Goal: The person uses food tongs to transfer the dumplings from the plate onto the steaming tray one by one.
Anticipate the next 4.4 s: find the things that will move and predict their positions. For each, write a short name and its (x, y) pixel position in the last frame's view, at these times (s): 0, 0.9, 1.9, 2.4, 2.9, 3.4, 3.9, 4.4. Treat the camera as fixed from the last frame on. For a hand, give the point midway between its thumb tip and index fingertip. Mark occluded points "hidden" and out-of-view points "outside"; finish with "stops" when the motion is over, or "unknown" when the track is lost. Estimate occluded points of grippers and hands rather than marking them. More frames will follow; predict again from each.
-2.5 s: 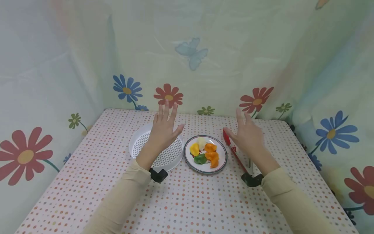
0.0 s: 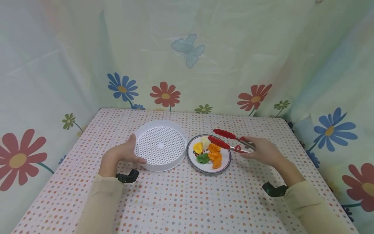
red-tipped metal tongs: (232, 142) (224, 145) (213, 135) (185, 143) (184, 146) (202, 138) (221, 146) (218, 151)
white dumpling: (206, 143) (203, 141) (189, 133) (161, 142) (161, 145) stops
right hand: (250, 148) (241, 149) (231, 139) (198, 144) (196, 148) (215, 142) (236, 149) (233, 154)

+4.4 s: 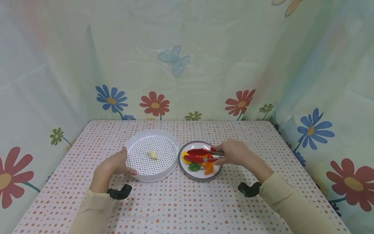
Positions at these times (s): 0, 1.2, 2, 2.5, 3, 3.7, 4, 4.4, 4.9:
red-tipped metal tongs: (207, 156) (205, 139) (183, 148) (180, 150) (177, 148) (178, 146) (183, 144) (210, 149) (234, 160)
yellow dumpling: (185, 157) (185, 135) (163, 146) (161, 149) (160, 149) stops
right hand: (223, 158) (223, 145) (197, 153) (193, 154) (190, 154) (191, 149) (200, 147) (226, 151) (250, 160)

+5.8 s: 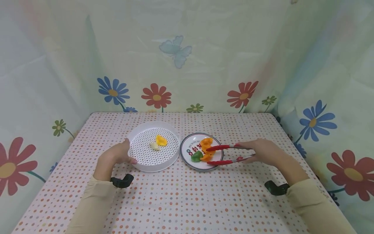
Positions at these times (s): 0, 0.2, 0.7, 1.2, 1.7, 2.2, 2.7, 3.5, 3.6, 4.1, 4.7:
red-tipped metal tongs: (234, 153) (234, 153) (227, 154) (227, 151) (196, 136) (181, 140) (178, 141) (201, 144) (213, 147) stops
orange dumpling: (207, 158) (207, 158) (206, 156) (207, 151) (176, 135) (167, 142) (163, 144) stops
right hand: (247, 154) (248, 154) (243, 155) (244, 152) (212, 139) (195, 143) (191, 143) (218, 143) (230, 146) stops

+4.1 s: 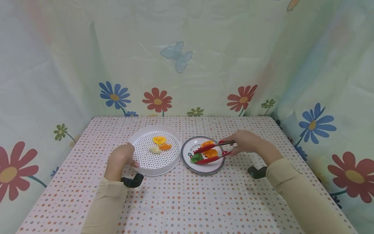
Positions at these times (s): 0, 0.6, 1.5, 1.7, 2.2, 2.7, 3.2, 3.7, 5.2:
red-tipped metal tongs: (217, 150) (217, 150) (194, 143) (188, 143) (171, 147) (172, 148) (191, 144) (227, 146) (232, 144)
green dumpling: (196, 158) (194, 154) (173, 144) (167, 145) (152, 153) stops
orange dumpling: (210, 153) (210, 153) (210, 153) (210, 153) (210, 153) (210, 153) (210, 153) (210, 153) (206, 143)
right hand: (233, 150) (234, 149) (211, 144) (203, 144) (185, 147) (186, 147) (207, 143) (243, 148) (248, 147)

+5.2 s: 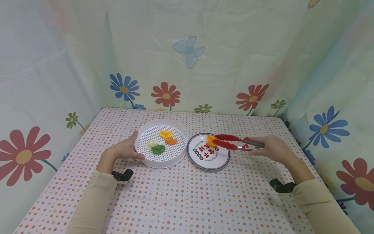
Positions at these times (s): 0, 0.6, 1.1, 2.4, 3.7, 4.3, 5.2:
red-tipped metal tongs: (238, 143) (207, 137) (192, 141) (189, 141) (233, 140) (231, 141) (230, 142)
orange dumpling: (212, 140) (181, 135) (170, 144) (167, 148) stops
right hand: (256, 147) (225, 140) (208, 142) (203, 141) (249, 141) (246, 141) (246, 143)

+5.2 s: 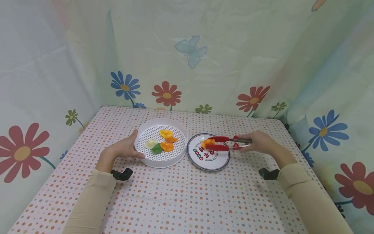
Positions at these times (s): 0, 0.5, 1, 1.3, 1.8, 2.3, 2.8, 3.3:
red-tipped metal tongs: (230, 143) (212, 132) (182, 132) (178, 135) (178, 136) (192, 131) (219, 146) (217, 155)
orange dumpling: (208, 143) (191, 130) (164, 131) (161, 135) stops
right hand: (246, 144) (230, 135) (197, 134) (191, 136) (191, 137) (206, 134) (233, 151) (233, 158)

